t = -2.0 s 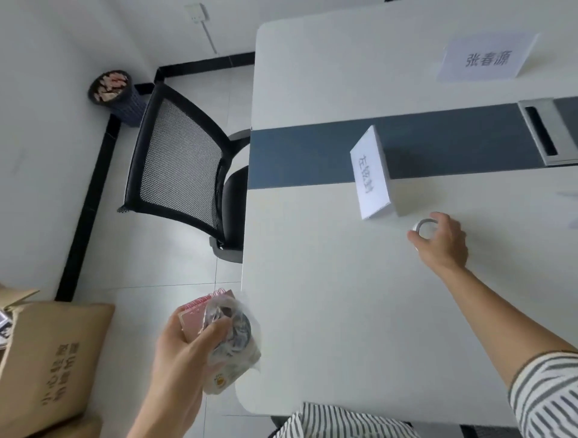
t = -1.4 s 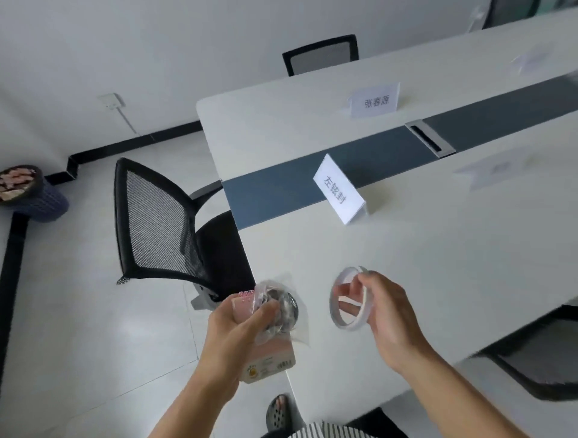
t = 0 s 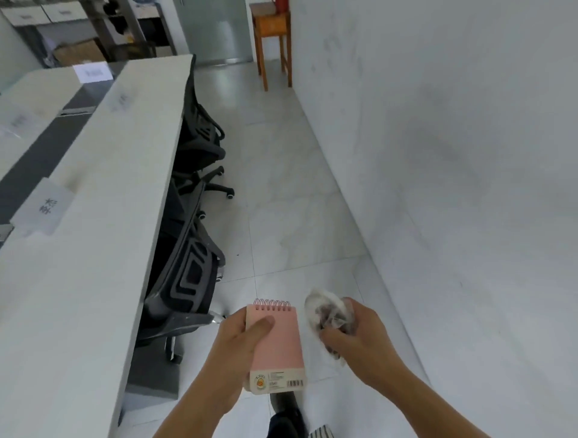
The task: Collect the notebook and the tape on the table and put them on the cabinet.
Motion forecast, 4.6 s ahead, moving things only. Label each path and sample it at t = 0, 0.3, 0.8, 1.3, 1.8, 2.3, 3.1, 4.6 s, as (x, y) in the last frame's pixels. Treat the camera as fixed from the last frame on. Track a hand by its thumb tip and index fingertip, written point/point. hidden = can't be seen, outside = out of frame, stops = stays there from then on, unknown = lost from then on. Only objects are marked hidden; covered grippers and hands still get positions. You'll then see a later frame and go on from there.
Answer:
pink spiral notebook: (275, 348) (241, 253) (261, 181) (264, 119) (240, 70) (253, 40) (226, 11) outside
white tape roll: (326, 313) (353, 246) (361, 182) (331, 107) (305, 61) (305, 40) (268, 9) outside
black tape roll in clear wrapper: (332, 325) (366, 255) (365, 189) (335, 112) (308, 65) (308, 43) (270, 11) outside
left hand: (269, 320)/(279, 318) (240, 235)/(250, 230) (270, 171)/(269, 164) (274, 115)/(275, 113) (248, 65)/(249, 65) (260, 38)/(260, 38) (231, 8)/(231, 9) outside
right hand: (324, 335)/(327, 329) (361, 249)/(358, 246) (360, 186)/(355, 173) (326, 113)/(325, 104) (300, 66)/(300, 61) (302, 43)/(302, 41) (265, 13)/(264, 10) outside

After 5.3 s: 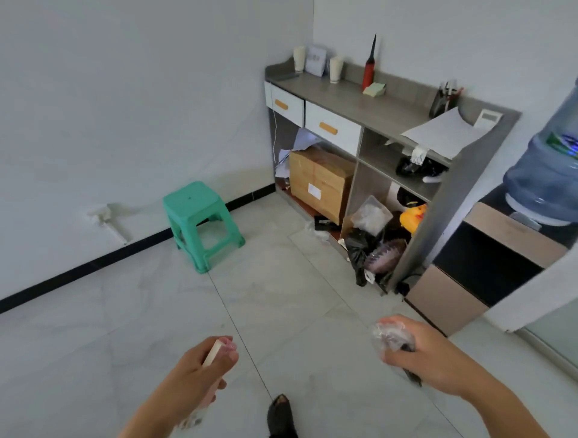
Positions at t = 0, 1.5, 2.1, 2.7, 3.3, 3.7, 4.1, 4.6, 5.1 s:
pink spiral notebook: (210, 359) (282, 85) (363, 82) (379, 92) (376, 87) (376, 90) (375, 86) stops
white tape roll: (393, 338) (332, 86) (369, 88) (395, 86) (395, 94) stops
black tape roll in clear wrapper: (406, 361) (334, 89) (368, 89) (383, 90) (388, 95) (392, 95) stops
left hand: (239, 352)/(237, 345) (286, 80)/(288, 85) (365, 80)/(364, 76) (370, 93)/(376, 89) (367, 93)/(373, 89) (363, 99)/(372, 92) (364, 91)/(369, 89) (329, 75)/(324, 71) (338, 69)/(338, 60)
right hand: (376, 356)/(371, 332) (325, 89)/(328, 84) (361, 89)/(367, 86) (379, 91)/(387, 84) (382, 97)/(391, 94) (383, 100)/(384, 99) (393, 98)/(397, 97) (339, 87)/(345, 87) (328, 93)/(337, 94)

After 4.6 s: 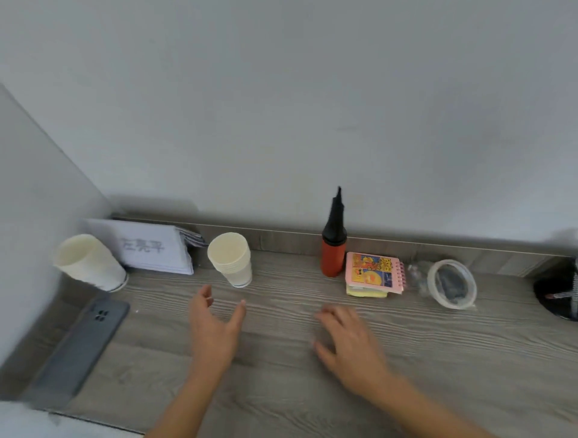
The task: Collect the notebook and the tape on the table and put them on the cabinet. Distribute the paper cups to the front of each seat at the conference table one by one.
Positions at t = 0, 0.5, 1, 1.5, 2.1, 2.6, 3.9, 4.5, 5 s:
stack of paper cups: (231, 259) (233, 249) (304, 347) outside outside hidden hidden hidden hidden
left hand: (243, 303)/(211, 286) (249, 263)/(226, 233) (301, 389)/(318, 323) outside unknown
right hand: (312, 342)/(312, 318) (280, 359)/(292, 327) (345, 403)/(345, 396) outside unknown

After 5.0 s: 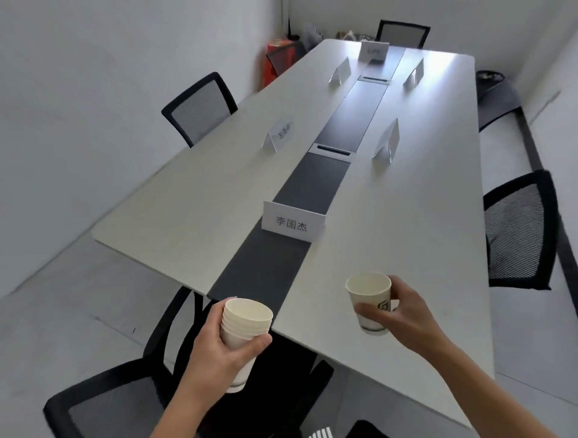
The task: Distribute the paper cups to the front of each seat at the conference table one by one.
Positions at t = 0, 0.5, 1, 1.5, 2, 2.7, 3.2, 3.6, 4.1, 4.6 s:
stack of paper cups: (243, 334) (252, 280) (262, 259) (281, 258) (400, 331) outside outside outside outside outside
white paper cup: (370, 301) (346, 218) (340, 221) stops
left hand: (272, 344)/(248, 304) (275, 286)/(249, 263) (284, 265)/(257, 246) (298, 279)/(284, 239) (411, 368)/(419, 303) outside outside outside outside outside
right hand: (356, 310)/(367, 287) (336, 226)/(350, 212) (332, 231)/(344, 221) (337, 242)/(337, 242) (416, 334)/(420, 333) outside outside outside outside outside

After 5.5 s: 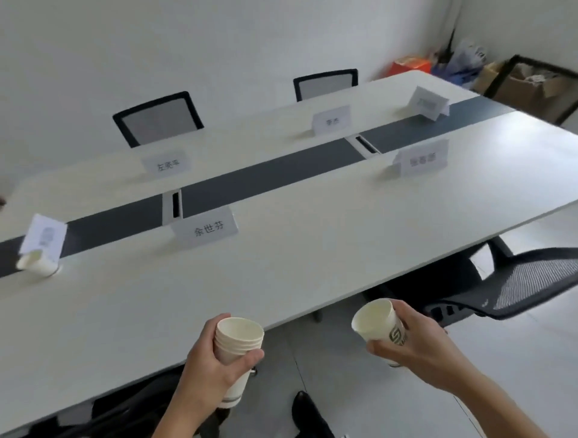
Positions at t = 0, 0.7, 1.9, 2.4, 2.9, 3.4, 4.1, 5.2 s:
stack of paper cups: (236, 352) (189, 258) (180, 231) (196, 242) (254, 260) (426, 380) outside outside
white paper cup: (382, 330) (269, 215) (238, 201) (238, 201) (238, 201) (238, 201) hidden hidden
white paper cup: hidden hidden hidden hidden (277, 250) (495, 372) outside outside
left hand: (267, 360)/(240, 319) (206, 252)/(185, 246) (200, 233)/(176, 223) (218, 253)/(195, 223) (270, 281)/(264, 241) (439, 421)/(445, 355) outside outside
right hand: (368, 350)/(372, 313) (265, 226)/(270, 210) (243, 201)/(245, 197) (218, 238)/(216, 236) (295, 245)/(283, 246) (498, 400)/(497, 358) outside outside

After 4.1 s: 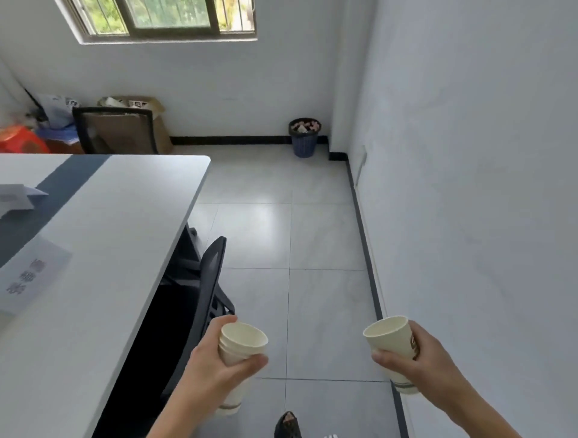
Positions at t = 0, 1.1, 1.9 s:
stack of paper cups: (238, 359) (256, 145) (163, 116)
white paper cup: (395, 351) (323, 129) (202, 101)
left hand: (267, 365)/(245, 320) (271, 135)/(250, 145) (171, 107)/(149, 117)
right hand: (378, 361)/(381, 335) (316, 132)/(316, 133) (202, 104)/(199, 106)

